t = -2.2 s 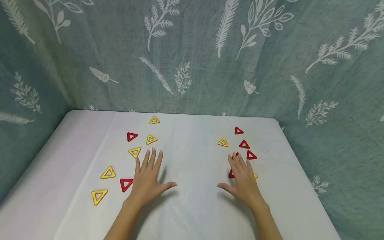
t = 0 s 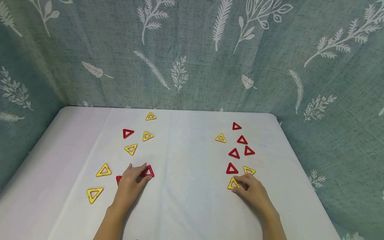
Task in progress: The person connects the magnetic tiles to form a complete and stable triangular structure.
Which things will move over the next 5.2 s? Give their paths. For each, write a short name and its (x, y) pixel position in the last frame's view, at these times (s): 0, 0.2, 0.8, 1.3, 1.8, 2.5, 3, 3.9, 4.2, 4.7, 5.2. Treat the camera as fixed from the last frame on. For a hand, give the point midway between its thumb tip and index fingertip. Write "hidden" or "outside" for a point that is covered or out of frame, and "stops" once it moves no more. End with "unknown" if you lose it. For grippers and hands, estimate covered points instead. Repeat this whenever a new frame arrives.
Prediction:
red triangular magnetic tile: (148, 171) (151, 173) (160, 175) (168, 175) (179, 173) (186, 173) stops
yellow triangular magnetic tile: (233, 184) (231, 184) (219, 181) (210, 178) (201, 175) (195, 174) stops
left hand: (145, 171) (148, 172) (157, 173) (164, 174) (174, 171) (181, 170) stops
right hand: (227, 183) (225, 184) (214, 181) (205, 177) (197, 175) (191, 174) (191, 175) (199, 175) (212, 170) (227, 169) (222, 169)

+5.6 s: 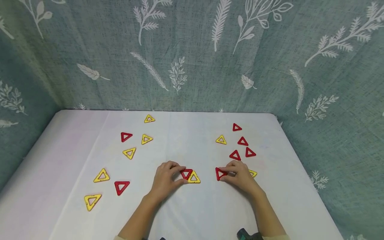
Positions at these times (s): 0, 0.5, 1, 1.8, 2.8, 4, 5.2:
red triangular magnetic tile: (220, 173) (210, 173) (203, 172) (201, 173) (195, 165) stops
red triangular magnetic tile: (235, 155) (235, 155) (235, 155) (235, 155) (235, 155) (233, 156) (209, 171)
right hand: (215, 173) (205, 171) (199, 171) (198, 171) (229, 168) (226, 155) (204, 169)

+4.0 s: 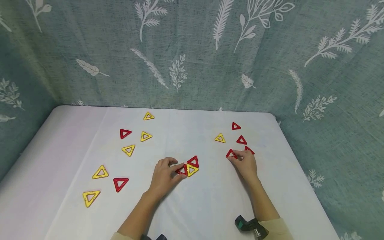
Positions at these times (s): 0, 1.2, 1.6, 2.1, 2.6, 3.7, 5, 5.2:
red triangular magnetic tile: (182, 170) (185, 174) (182, 173) (187, 176) (188, 181) stops
red triangular magnetic tile: (193, 162) (192, 162) (188, 160) (190, 161) (190, 164) (184, 170) stops
red triangular magnetic tile: (232, 155) (209, 170) (202, 172) (202, 172) (203, 173) (199, 170) (196, 167) (196, 166)
right hand: (226, 154) (203, 168) (196, 170) (196, 170) (194, 171) (198, 170) (195, 167) (195, 167)

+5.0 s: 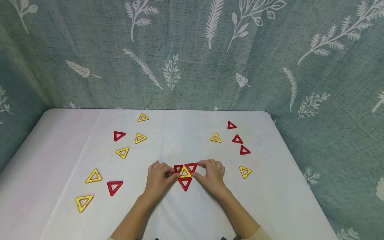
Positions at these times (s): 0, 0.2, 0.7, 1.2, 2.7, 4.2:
red triangular magnetic tile: (185, 183) (185, 184) (185, 184) (184, 184) (189, 186) (193, 173)
red triangular magnetic tile: (178, 169) (179, 169) (181, 169) (182, 170) (182, 177) (182, 176)
red triangular magnetic tile: (191, 167) (191, 167) (190, 168) (188, 170) (187, 175) (182, 170)
right hand: (190, 168) (190, 167) (188, 170) (185, 173) (183, 184) (191, 173)

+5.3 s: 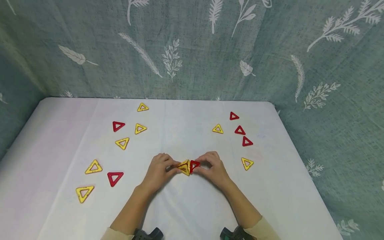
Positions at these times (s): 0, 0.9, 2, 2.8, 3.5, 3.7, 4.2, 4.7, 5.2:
red triangular magnetic tile: (194, 165) (190, 168) (190, 168) (190, 168) (189, 162) (189, 160) (189, 156) (188, 145) (187, 135)
yellow triangular magnetic tile: (185, 168) (186, 169) (187, 169) (187, 169) (186, 165) (186, 163) (186, 159) (185, 147) (185, 137)
red triangular magnetic tile: (184, 169) (185, 170) (185, 170) (185, 170) (185, 166) (185, 163) (186, 158) (185, 147) (184, 137)
red triangular magnetic tile: (184, 163) (185, 164) (185, 165) (185, 164) (183, 162) (183, 160) (184, 155) (183, 144) (183, 134)
left hand: (176, 168) (177, 168) (178, 169) (178, 168) (176, 167) (177, 164) (177, 160) (176, 147) (175, 137)
right hand: (190, 166) (185, 168) (184, 168) (184, 168) (186, 166) (186, 163) (186, 159) (185, 147) (184, 136)

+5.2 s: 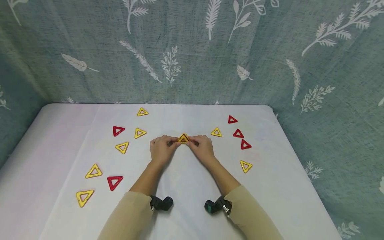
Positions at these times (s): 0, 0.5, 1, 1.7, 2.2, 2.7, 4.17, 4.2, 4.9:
red triangular magnetic tile: (185, 138) (184, 127) (183, 122) stops
yellow triangular magnetic tile: (184, 140) (182, 129) (181, 124) stops
red triangular magnetic tile: (183, 140) (182, 128) (181, 123) stops
red triangular magnetic tile: (182, 137) (181, 126) (179, 121) stops
left hand: (174, 141) (172, 129) (171, 126) (168, 133) (165, 147) (158, 160) (98, 180) (98, 181) (110, 182)
right hand: (183, 140) (181, 128) (181, 124) (182, 132) (185, 144) (192, 158) (242, 166) (243, 166) (239, 167)

